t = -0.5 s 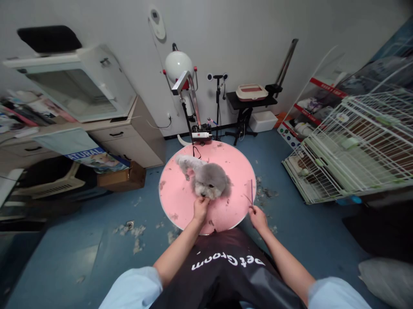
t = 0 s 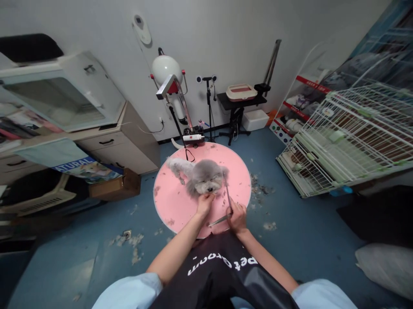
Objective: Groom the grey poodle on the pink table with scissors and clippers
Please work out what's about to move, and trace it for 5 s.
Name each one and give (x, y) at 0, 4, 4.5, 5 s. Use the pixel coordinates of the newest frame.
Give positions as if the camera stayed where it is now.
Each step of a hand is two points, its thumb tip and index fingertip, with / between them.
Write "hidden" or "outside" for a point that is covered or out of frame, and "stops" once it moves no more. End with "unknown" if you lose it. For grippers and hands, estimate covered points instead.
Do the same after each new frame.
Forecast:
silver grooming scissors: (219, 221) (209, 190) stops
purple grooming comb: (228, 198) (238, 195) stops
grey poodle: (204, 177) hidden (199, 170) (198, 170)
right hand: (229, 209)/(227, 198) (198, 201)/(201, 197) (200, 202)/(203, 198) (204, 202)/(205, 196)

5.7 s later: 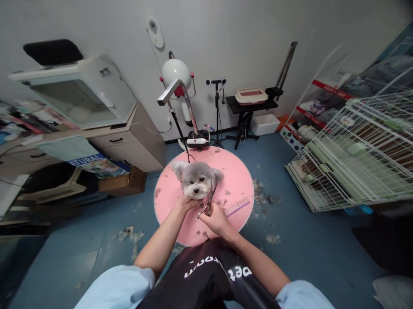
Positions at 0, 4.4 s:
left hand: (200, 187)/(200, 188) (202, 196)/(202, 196)

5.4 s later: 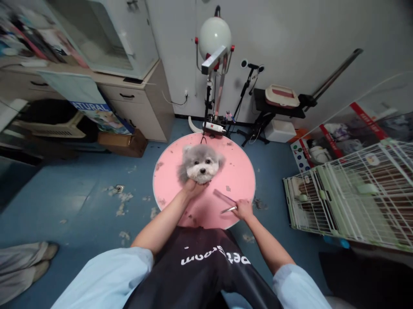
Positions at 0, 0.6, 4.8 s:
silver grooming scissors: (230, 209) (208, 232) (190, 190)
purple grooming comb: (225, 198) (214, 190) (200, 207)
right hand: (237, 209)/(238, 207) (214, 209)/(211, 202) (195, 204)/(195, 200)

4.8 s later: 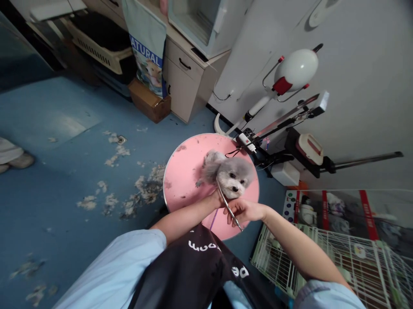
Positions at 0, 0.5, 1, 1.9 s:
silver grooming scissors: (227, 205) (225, 205) (214, 216) (220, 230)
purple grooming comb: (214, 220) (214, 220) (214, 220) (231, 193)
right hand: (234, 226)/(225, 216) (229, 226)/(223, 215) (213, 223)/(215, 224) (224, 217)/(220, 217)

